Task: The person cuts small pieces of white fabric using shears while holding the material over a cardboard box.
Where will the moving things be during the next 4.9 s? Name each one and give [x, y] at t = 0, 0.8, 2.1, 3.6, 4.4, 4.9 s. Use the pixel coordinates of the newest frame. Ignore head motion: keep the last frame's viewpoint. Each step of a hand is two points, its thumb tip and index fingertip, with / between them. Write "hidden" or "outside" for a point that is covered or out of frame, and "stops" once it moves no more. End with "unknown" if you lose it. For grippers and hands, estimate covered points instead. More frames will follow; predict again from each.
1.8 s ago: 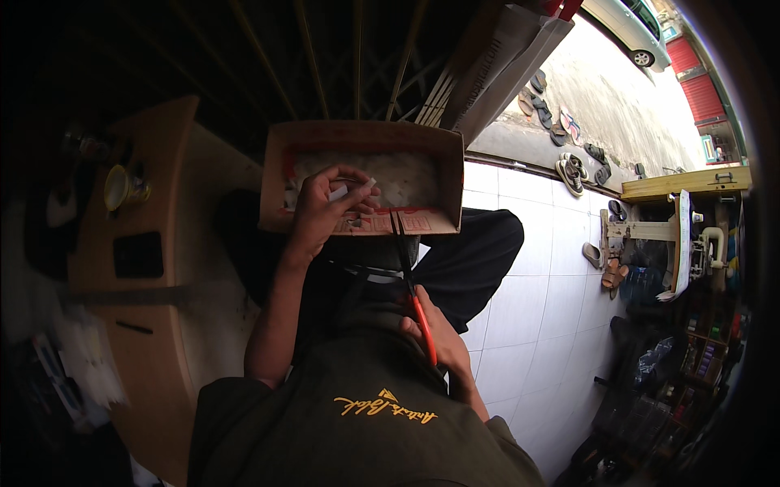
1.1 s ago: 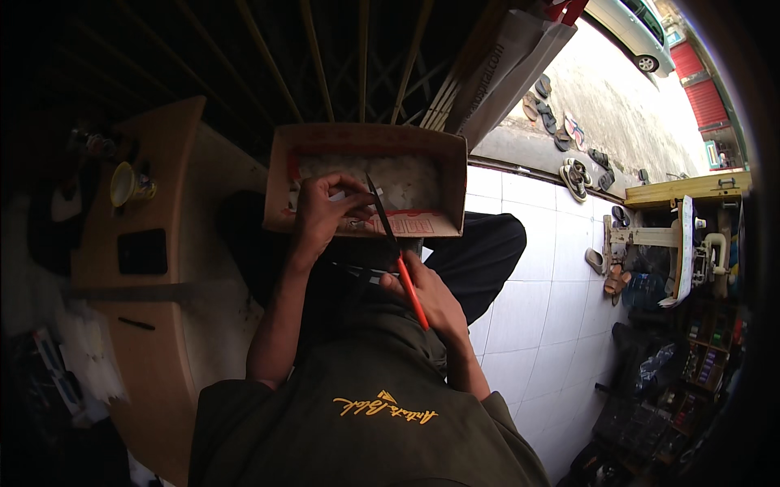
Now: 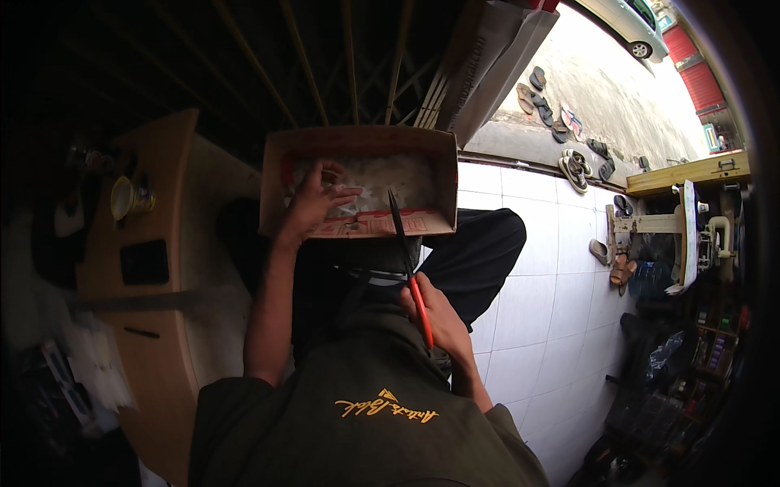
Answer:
orange-handled shears: [408, 268] [396, 260] [394, 252] [416, 273] [422, 270] [424, 273]
small white fabric strip: [338, 189] [356, 193] [372, 198] hidden hidden hidden
left hand: [341, 181]/[344, 171] [358, 189]/[363, 183] [370, 197]/[367, 191] [352, 177]/[344, 162] [380, 187]/[387, 175] [360, 179]/[355, 171]
right hand: [396, 290]/[412, 294] [380, 281]/[400, 281] [379, 268]/[399, 274] [406, 290]/[403, 302] [423, 280]/[403, 278] [434, 297]/[409, 276]

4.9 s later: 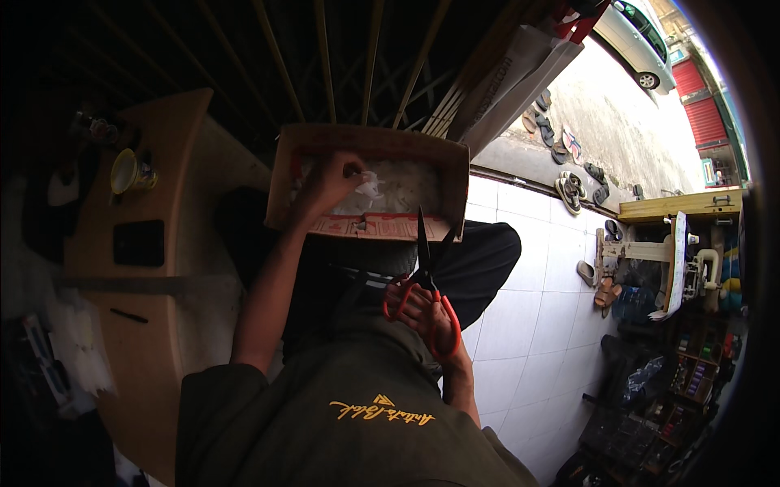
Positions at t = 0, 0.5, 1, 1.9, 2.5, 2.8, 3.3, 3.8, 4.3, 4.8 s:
orange-handled shears: [424, 279] [416, 273] [405, 262] stops
small white fabric scrap: [367, 184] [373, 177] [383, 187] [388, 216] [389, 220] [390, 223] [387, 221] stops
left hand: [367, 180]/[362, 172] [361, 175]/[359, 171] [378, 189]/[377, 182] [385, 214]/[383, 212] [386, 219]/[388, 212] [386, 221]/[388, 214] [387, 220]/[387, 215] [381, 214]/[382, 206] stops
right hand: [434, 303]/[407, 281] [412, 294]/[402, 280] [396, 277]/[394, 270] [390, 272]/[399, 267] [391, 270]/[398, 266] [390, 271]/[398, 268] [387, 273]/[403, 278] [386, 280]/[401, 265] [387, 274]/[401, 264] [387, 280]/[399, 270]

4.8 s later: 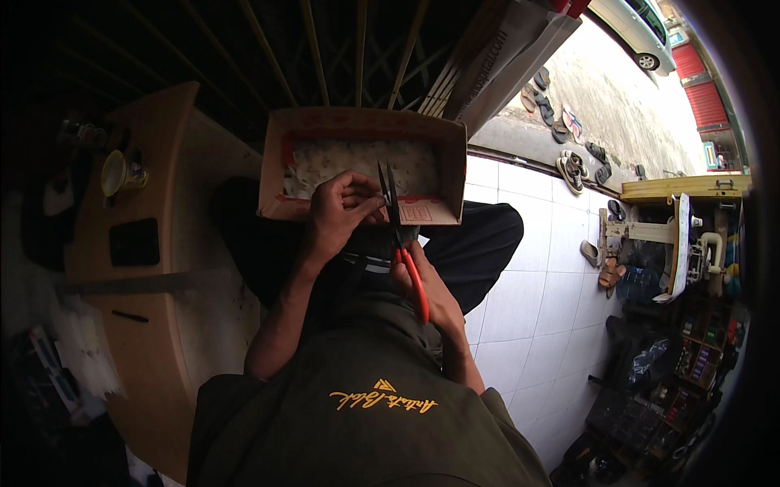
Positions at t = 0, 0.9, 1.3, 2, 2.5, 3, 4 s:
white fabric piece: hidden [364, 156] [376, 155] [347, 164] [346, 157] [355, 171] [358, 158]
left hand: [381, 200]/[376, 188] [348, 169]/[354, 156] [367, 161]/[366, 144] [355, 164]/[357, 156] [347, 159]/[345, 149] [346, 170]/[350, 162] [349, 162]/[348, 152]

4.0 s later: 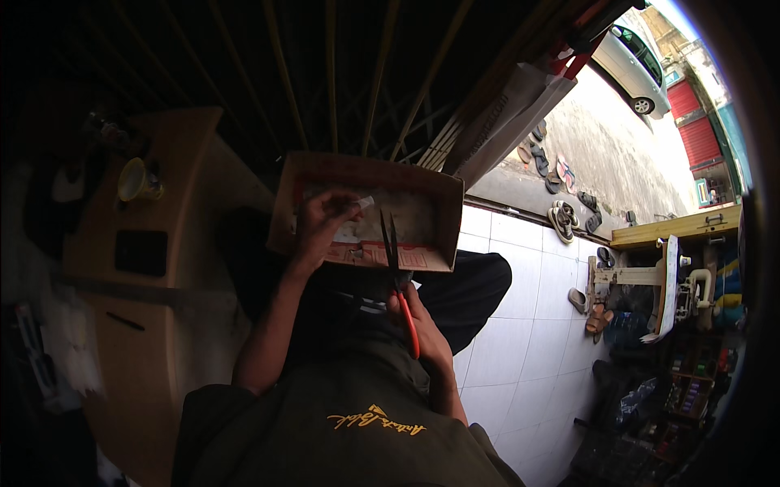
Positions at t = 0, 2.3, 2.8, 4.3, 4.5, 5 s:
white fabric piece: [364, 203] [386, 253] [385, 254] [386, 243] [387, 249] [384, 254]
left hand: [356, 207]/[355, 197] [382, 250]/[385, 241] [382, 255]/[385, 248] [381, 245]/[384, 236] [382, 250]/[384, 240] [383, 252]/[384, 243]

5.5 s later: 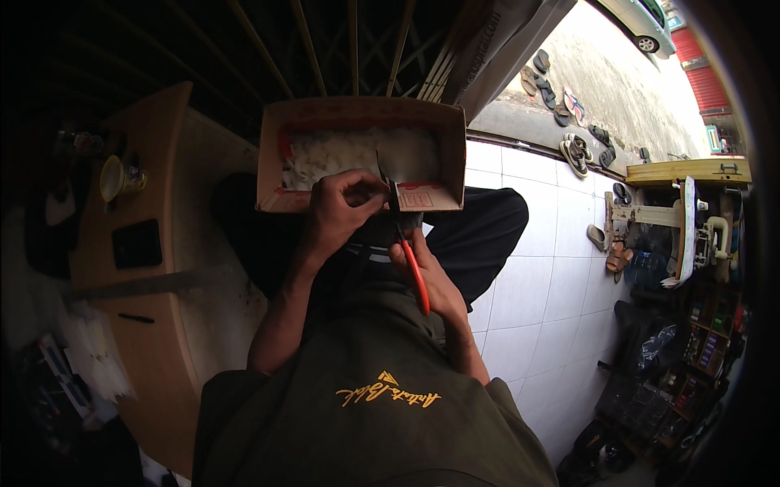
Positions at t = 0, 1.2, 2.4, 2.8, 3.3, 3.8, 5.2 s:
white fabric piece: [386, 197] [383, 187] [383, 192] [384, 193] [383, 194] [379, 182] [380, 189]

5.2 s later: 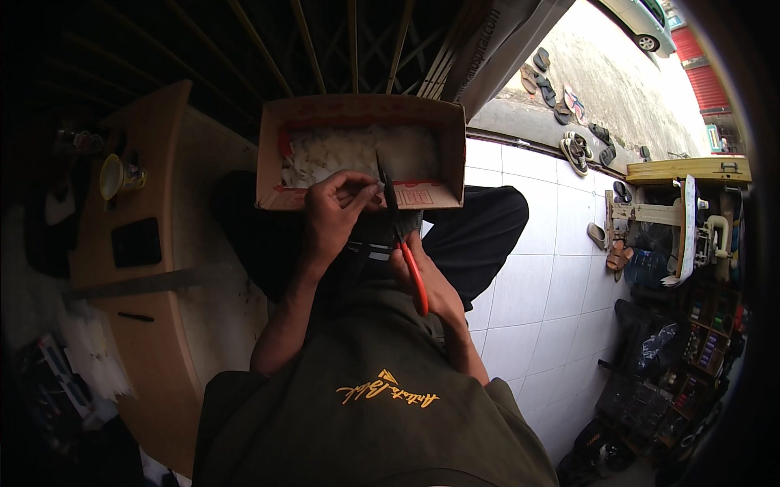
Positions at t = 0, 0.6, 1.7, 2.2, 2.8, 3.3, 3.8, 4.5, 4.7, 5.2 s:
crumpled white fabric scrap: hidden hidden hidden hidden hidden hidden [346, 149] [331, 148] [357, 157] [374, 171]
left hand: [375, 188]/[375, 181] [382, 189]/[379, 184] [380, 192]/[378, 187] [378, 189]/[374, 187] [335, 154]/[338, 139] [337, 160]/[340, 152] [348, 161]/[346, 147] [344, 152]/[341, 135] [358, 158]/[357, 149] [378, 173]/[377, 169]

